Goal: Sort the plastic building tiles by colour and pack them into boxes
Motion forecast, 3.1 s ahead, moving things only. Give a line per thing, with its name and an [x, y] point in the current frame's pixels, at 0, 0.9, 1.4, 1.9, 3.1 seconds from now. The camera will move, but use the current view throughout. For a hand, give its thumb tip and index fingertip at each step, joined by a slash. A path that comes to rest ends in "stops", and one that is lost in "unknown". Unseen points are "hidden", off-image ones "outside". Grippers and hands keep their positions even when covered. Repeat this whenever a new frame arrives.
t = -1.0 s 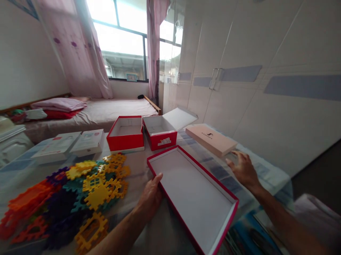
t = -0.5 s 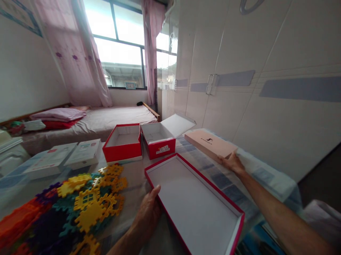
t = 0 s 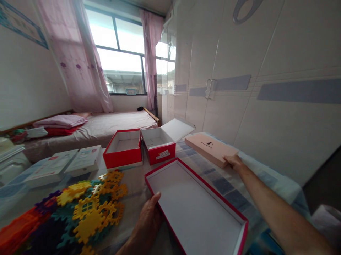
red box lid with white inside: [194, 205] [194, 204] [198, 205] [220, 197] [221, 153]
left hand: [163, 194]/[167, 191] [162, 195]/[167, 192] [163, 196]/[170, 193] [162, 192]/[170, 192] [164, 193]/[173, 195]
right hand: [219, 154]/[225, 153] [235, 190]/[226, 189] unknown

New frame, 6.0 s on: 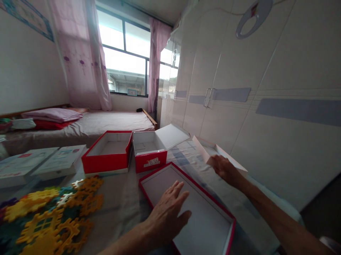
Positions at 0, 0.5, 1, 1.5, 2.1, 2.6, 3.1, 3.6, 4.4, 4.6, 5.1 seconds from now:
red box lid with white inside: [186, 205] [186, 205] [187, 212] [202, 198] [184, 160] stops
pale pink box lid: [218, 155] [211, 162] [211, 162] [211, 162] [211, 162] [211, 162] [218, 157] [191, 158] [191, 158] [191, 157] [212, 158]
left hand: [189, 213]/[192, 193] [162, 218]/[165, 200] [158, 217]/[161, 199] [155, 212]/[160, 196] [155, 211]/[160, 197] [155, 211]/[160, 197] [155, 212]/[159, 200] stops
right hand: [215, 166]/[211, 159] [224, 196]/[223, 191] [233, 221]/[224, 217] [244, 206]/[238, 207] [207, 166]/[204, 170] [206, 177]/[207, 174] [222, 170]/[227, 169] [187, 175]/[190, 172] [188, 175]/[190, 170] [189, 175]/[190, 170] [208, 170]/[207, 170]

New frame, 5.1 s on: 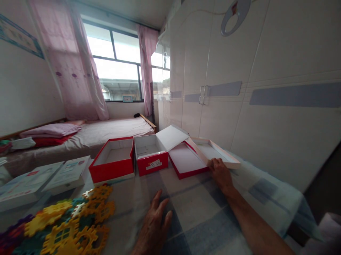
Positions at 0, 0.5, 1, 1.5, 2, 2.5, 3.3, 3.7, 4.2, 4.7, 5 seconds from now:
pile of colourful building tiles: [61, 226] [61, 226] [61, 226] [61, 226] [61, 226] [61, 226] [61, 226] [65, 248] [80, 246] [99, 240] [103, 234]
left hand: [167, 212]/[169, 201] [168, 212]/[169, 201] [168, 211]/[168, 201] [167, 211]/[169, 201] [167, 212]/[169, 201] [167, 212]/[169, 201] [118, 233]/[126, 209] outside [76, 222]/[72, 204] [88, 205]/[93, 191] [35, 217]/[34, 211]
right hand: [211, 165]/[211, 164] [221, 168]/[217, 167] [221, 169]/[215, 166] [220, 169]/[214, 164] [218, 169]/[215, 161] [218, 169]/[215, 161] [177, 178]/[173, 166] [153, 198]/[150, 190] [153, 202]/[150, 195] [158, 198]/[153, 187] [153, 198]/[149, 191]

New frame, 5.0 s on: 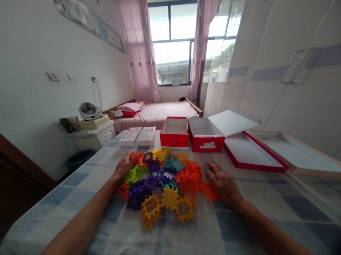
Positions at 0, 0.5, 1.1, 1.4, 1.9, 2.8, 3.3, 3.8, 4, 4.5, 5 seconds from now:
pile of colourful building tiles: [164, 181] [167, 181] [170, 182] [170, 181] [176, 193] [180, 190] [182, 188] [181, 179] [182, 180] [188, 182] [190, 186]
left hand: [138, 153]/[135, 150] [168, 156]/[164, 148] [173, 148]/[171, 147] [180, 153]/[178, 150] [209, 196]/[210, 165] [180, 189]/[172, 163] [174, 251]/[187, 193] [189, 219]/[193, 177] [174, 175]/[174, 159] [192, 179]/[188, 164] [193, 170]/[192, 164]
right hand: [209, 172]/[204, 166] [208, 172]/[203, 167] [210, 172]/[205, 163] [211, 170]/[206, 162] [214, 167]/[209, 161] [205, 206]/[203, 174] [215, 220]/[211, 179] [207, 202]/[205, 176] [195, 196]/[190, 172] [208, 196]/[204, 177] [204, 176]/[199, 167]

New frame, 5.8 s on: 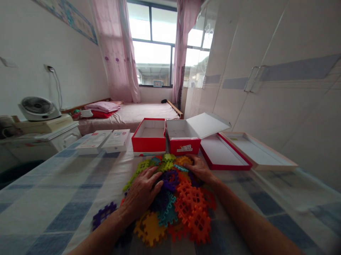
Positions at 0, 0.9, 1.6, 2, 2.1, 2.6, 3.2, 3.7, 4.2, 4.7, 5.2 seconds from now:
small stack of yellow tiles: [185, 162] [192, 165] [178, 158] [172, 159] [173, 159] [210, 162] [178, 163] [214, 161] [293, 184] stops
left hand: [161, 181]/[163, 174] [161, 182]/[163, 173] [161, 182]/[163, 172] [161, 182]/[163, 173] [161, 182]/[163, 173] [161, 182]/[162, 174] [161, 182]/[162, 174] [161, 182]/[162, 174] [161, 183]/[161, 173] [164, 188]/[166, 182] [164, 186]/[165, 181]
right hand: [183, 163]/[183, 156] [189, 162]/[186, 163] [179, 158]/[177, 158] [172, 161]/[171, 157] [174, 159]/[172, 154] [209, 162]/[207, 158] [179, 166]/[178, 163] [214, 161]/[213, 157] [293, 176]/[296, 172] [185, 163]/[182, 164] [173, 165]/[176, 166]

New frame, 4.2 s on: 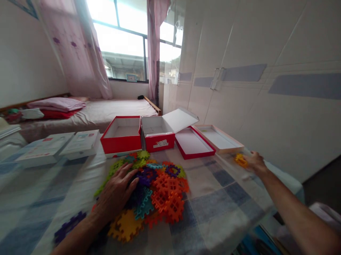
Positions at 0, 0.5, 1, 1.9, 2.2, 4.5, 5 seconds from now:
yellow building tile: hidden [152, 160] [151, 158] [171, 167] [165, 166] hidden [226, 167]
left hand: [139, 179]/[139, 170] [142, 183]/[144, 177] [141, 181]/[143, 177] [140, 180]/[143, 173] [139, 180]/[142, 171] [139, 180]/[142, 171] [138, 180]/[139, 178]
right hand: [242, 154]/[244, 151] [163, 157]/[160, 158] [151, 160]/[155, 160] [172, 163]/[171, 164] [164, 164]/[165, 165] unknown

